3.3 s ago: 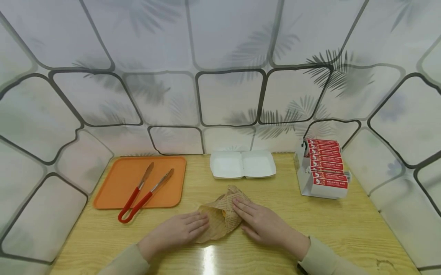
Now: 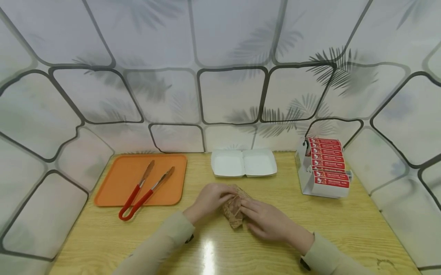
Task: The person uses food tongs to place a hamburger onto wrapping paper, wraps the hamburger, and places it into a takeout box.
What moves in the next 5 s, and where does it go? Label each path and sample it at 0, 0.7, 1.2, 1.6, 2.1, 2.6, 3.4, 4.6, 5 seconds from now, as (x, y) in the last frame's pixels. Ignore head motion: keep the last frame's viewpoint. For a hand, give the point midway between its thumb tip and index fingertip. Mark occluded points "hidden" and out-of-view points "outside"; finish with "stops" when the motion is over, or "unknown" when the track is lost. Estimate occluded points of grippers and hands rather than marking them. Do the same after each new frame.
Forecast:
left hand: (236, 194) (236, 194) (236, 194) (235, 192) (232, 191) (236, 213) (238, 219) unknown
right hand: (243, 216) (241, 210) (240, 213) (242, 213) (242, 214) (242, 214) (250, 207) (314, 177) (316, 177)

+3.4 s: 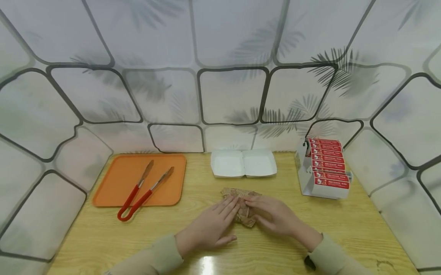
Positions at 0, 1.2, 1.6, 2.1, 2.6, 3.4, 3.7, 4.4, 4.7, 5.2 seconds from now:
red sticker label: (332, 183) (332, 183) (330, 182) (328, 178) (328, 177) (329, 173) (327, 175) (284, 176) (269, 178) (250, 188)
right hand: (251, 208) (315, 178) (316, 178) (317, 175) (318, 174) (332, 175) (330, 174) (278, 176) (263, 178) (242, 181)

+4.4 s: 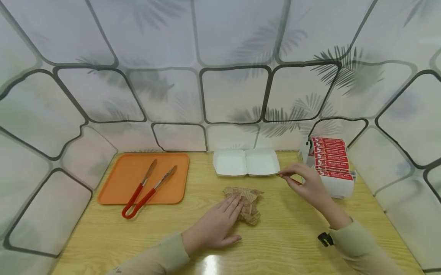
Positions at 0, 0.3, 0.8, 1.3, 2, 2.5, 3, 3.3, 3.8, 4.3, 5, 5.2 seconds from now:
hamburger wrapped in brown paper: (243, 205) (243, 205) (243, 205) (243, 206) (242, 206) (242, 206) (243, 206) (242, 205) (239, 206) (229, 205) stops
red sticker label: (287, 175) (271, 177) (252, 187) (239, 190) (237, 192) (236, 191) (237, 190) (236, 191) (233, 192) (227, 190) stops
right hand: (280, 176) (266, 177) (244, 180) (230, 185) (227, 188) (228, 184) (239, 184) (242, 201) (239, 207) (231, 206) stops

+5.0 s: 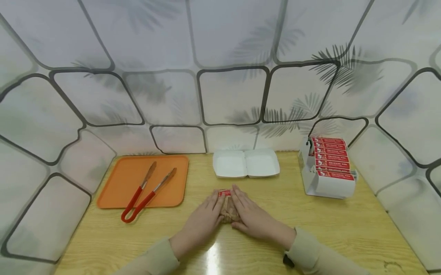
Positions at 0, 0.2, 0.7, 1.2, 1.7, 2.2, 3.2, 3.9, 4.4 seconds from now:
white clamshell takeout box: (246, 163) (246, 163) (246, 163) (246, 163) (246, 163) (246, 163) (251, 162) (259, 175) (268, 178)
left hand: (224, 206) (222, 205) (228, 210) (230, 217) (230, 217) unknown
right hand: (231, 206) (231, 206) (231, 207) (234, 195) (237, 175) (230, 174) (239, 173) (265, 188) (278, 197)

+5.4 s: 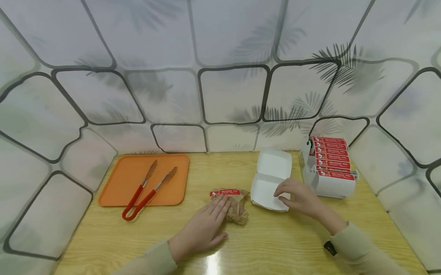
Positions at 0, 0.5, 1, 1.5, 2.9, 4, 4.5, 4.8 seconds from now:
hamburger wrapped in brown paper: (232, 207) (232, 206) (232, 206) (232, 206) (229, 200) (224, 199) (223, 198) (229, 191)
red sticker label: (225, 192) (225, 192) (225, 192) (225, 192) (222, 185) (223, 185) (222, 183) (228, 176)
right hand: (276, 197) (264, 206) (263, 209) (265, 215) (238, 194) (233, 197) (230, 195) (237, 188)

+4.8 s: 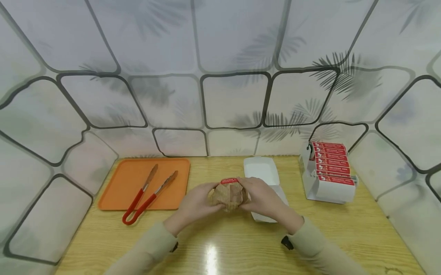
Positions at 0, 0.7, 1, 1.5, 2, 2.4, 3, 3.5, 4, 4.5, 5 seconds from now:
hamburger wrapped in brown paper: (229, 195) (263, 194) (267, 199) (266, 206) (267, 206) (266, 206) (262, 207) stops
red sticker label: (229, 180) (261, 181) (265, 186) (264, 191) (264, 192) (263, 193) (260, 194) (262, 193) (260, 191) stops
left hand: (224, 195) (257, 196) (261, 201) (258, 204) (257, 204) (258, 203) (255, 209) (254, 207) (253, 203) (249, 199) (239, 182)
right hand: (238, 192) (271, 192) (274, 197) (273, 203) (273, 203) (269, 202) (267, 202) (267, 201) (268, 200) (271, 196) (275, 179)

